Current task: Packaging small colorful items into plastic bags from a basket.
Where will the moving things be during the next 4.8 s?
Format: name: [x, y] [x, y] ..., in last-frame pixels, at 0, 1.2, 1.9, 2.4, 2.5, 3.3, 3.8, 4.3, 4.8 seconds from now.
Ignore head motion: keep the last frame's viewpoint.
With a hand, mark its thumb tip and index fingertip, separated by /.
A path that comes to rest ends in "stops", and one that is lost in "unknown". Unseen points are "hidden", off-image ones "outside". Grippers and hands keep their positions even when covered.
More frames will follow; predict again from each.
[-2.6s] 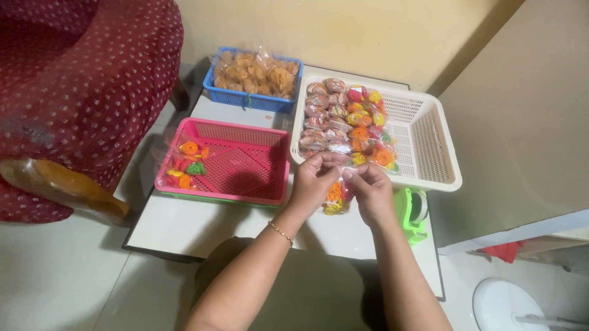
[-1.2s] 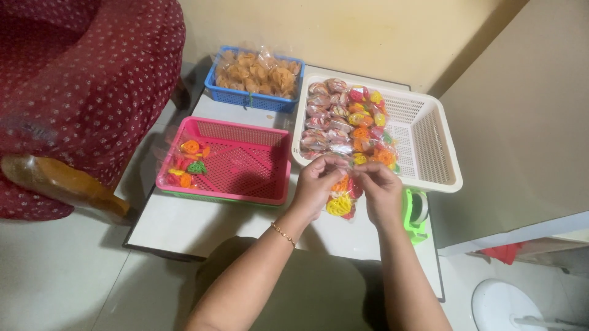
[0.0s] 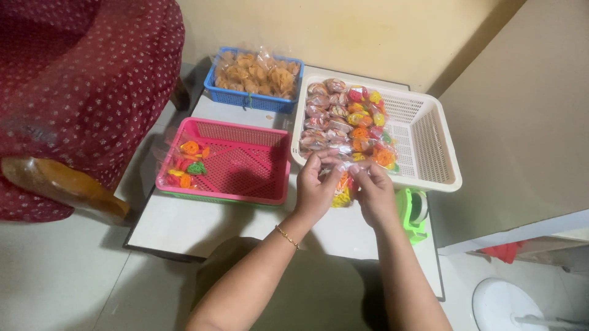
left hand: [343, 167]/[339, 154] [353, 167]/[353, 160] [355, 183]/[351, 160] [353, 193]/[351, 166] [352, 193]/[351, 167] [343, 163]/[340, 168] [357, 188]/[348, 169] [353, 179]/[349, 163] [339, 163]/[340, 171]
right hand: [353, 166]/[351, 166] [347, 174]/[351, 173] [353, 178]/[353, 167] [348, 181]/[349, 174] [349, 181]/[348, 174] [345, 181]/[350, 168] [362, 166]/[360, 169] [354, 168]/[352, 167] [344, 176]/[345, 168]

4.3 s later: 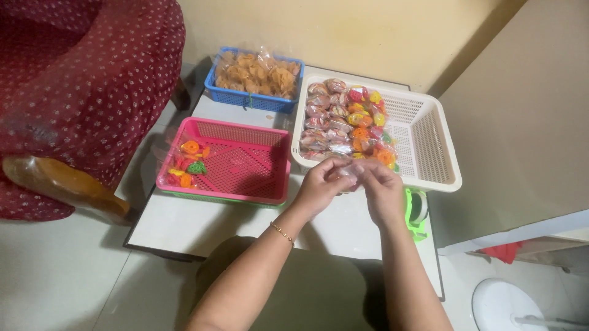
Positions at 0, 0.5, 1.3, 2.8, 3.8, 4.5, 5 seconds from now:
clear plastic bag of colorful wheel-shaped snacks: [348, 177] [338, 183] [340, 189] [342, 192] [347, 177] stops
left hand: [356, 180]/[352, 163] [341, 163]/[342, 171] [343, 161]/[346, 161] [351, 174]/[345, 176] [360, 205]/[346, 165] [361, 191]/[344, 159] [358, 198]/[359, 164]
right hand: [356, 168]/[354, 168] [346, 176]/[347, 168] [351, 172]/[352, 171] [356, 172]/[360, 165] [381, 161]/[381, 147] [375, 160]/[376, 128] [392, 158]/[378, 130]

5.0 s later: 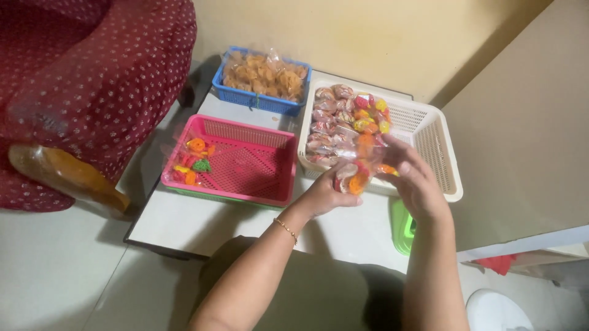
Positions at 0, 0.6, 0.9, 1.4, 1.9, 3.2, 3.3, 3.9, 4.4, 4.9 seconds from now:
clear plastic bag of colorful wheel-shaped snacks: [352, 176] [352, 181] [354, 180] [352, 183] [348, 186] [355, 209] [354, 209] [348, 192] [342, 196] [336, 195]
left hand: [362, 201]/[363, 168] [365, 200]/[361, 171] [359, 178]/[346, 160] [346, 165]/[343, 167] [339, 162]/[338, 166] [367, 190]/[361, 181] [368, 194]/[364, 181] [352, 175]/[350, 172] [350, 171]/[347, 168] [339, 165]/[339, 164]
right hand: [398, 163]/[384, 135] [369, 172]/[367, 169] [362, 168]/[364, 172] [369, 168]/[366, 170] [367, 174]/[371, 171] [374, 185]/[372, 189] [373, 187]/[371, 185] [354, 179]/[357, 169] [347, 180]/[349, 177] [343, 182]/[347, 168]

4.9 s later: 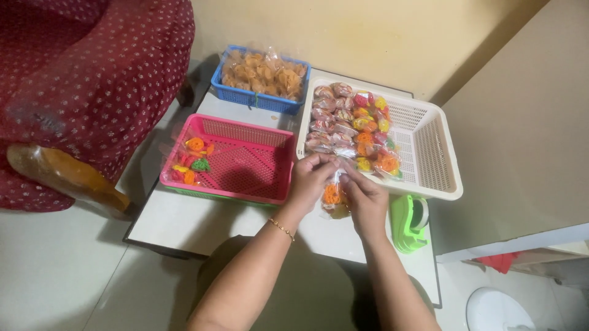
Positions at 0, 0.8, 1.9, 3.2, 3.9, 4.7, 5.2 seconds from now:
clear plastic bag of colorful wheel-shaped snacks: [335, 194] [337, 197] [340, 200] [346, 195] [345, 189] [350, 184] [350, 184]
left hand: [339, 163]/[339, 163] [339, 161]/[341, 161] [347, 180]/[351, 175] [352, 175]/[351, 168] [348, 178]/[348, 169] [352, 172]/[350, 165] [353, 174]/[353, 165]
right hand: [343, 181]/[347, 167] [341, 184]/[343, 177] [354, 180]/[356, 175] [356, 177]/[358, 175] [361, 183]/[358, 177] [359, 178]/[364, 165] [362, 176]/[363, 164]

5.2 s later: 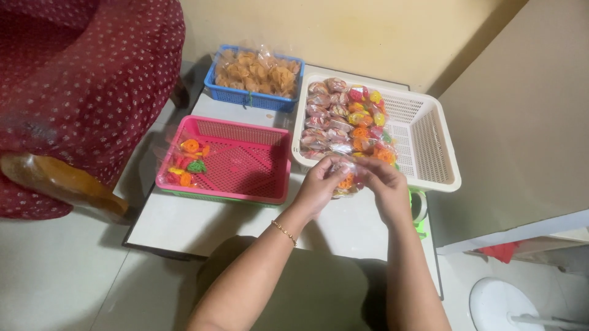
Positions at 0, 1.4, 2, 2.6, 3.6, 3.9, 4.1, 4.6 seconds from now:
clear plastic bag of colorful wheel-shaped snacks: [346, 180] [358, 183] [356, 182] [355, 178] [363, 177] [361, 174] [357, 172] [338, 158]
strip of clear tape: hidden hidden [417, 235] [418, 243] [370, 170] [365, 166] hidden hidden
left hand: [349, 171]/[349, 161] [356, 174]/[358, 166] [355, 171]/[356, 163] [354, 170]/[354, 162] [362, 174]/[362, 165] [358, 169]/[358, 162] [353, 164]/[352, 155] [330, 151]/[333, 139]
right hand: [359, 172]/[359, 160] [428, 228]/[426, 229] [420, 236]/[420, 238] [423, 245]/[426, 246] [372, 171]/[381, 164] [366, 168]/[374, 166] [358, 172]/[371, 163] [342, 174]/[359, 152]

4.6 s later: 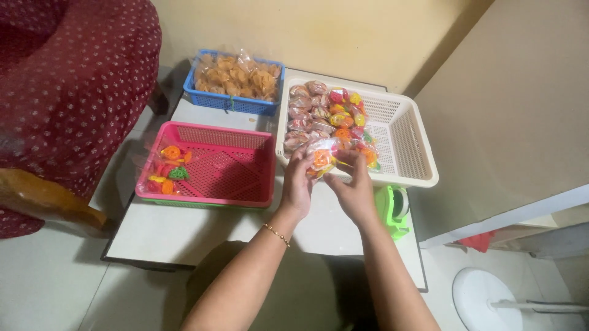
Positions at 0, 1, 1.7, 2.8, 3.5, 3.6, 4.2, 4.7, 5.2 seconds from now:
clear plastic bag of colorful wheel-shaped snacks: [321, 158] [333, 165] [326, 168] [326, 164] [356, 139] [355, 139] [352, 140] [344, 136] [344, 136]
left hand: [313, 151]/[315, 140] [338, 178]/[330, 164] [328, 163]/[324, 162] [328, 163]/[316, 162] [353, 134]/[345, 132] [350, 134]/[342, 133] [344, 140]/[339, 134] [236, 157]/[237, 150] [137, 142]/[136, 140]
right hand: [326, 174]/[341, 152] [334, 176]/[343, 170] [330, 181]/[335, 170] [317, 169]/[329, 153] [360, 140]/[360, 130] [361, 141]/[359, 132] [350, 148]/[356, 132] [287, 148]/[284, 141] [175, 158]/[159, 141]

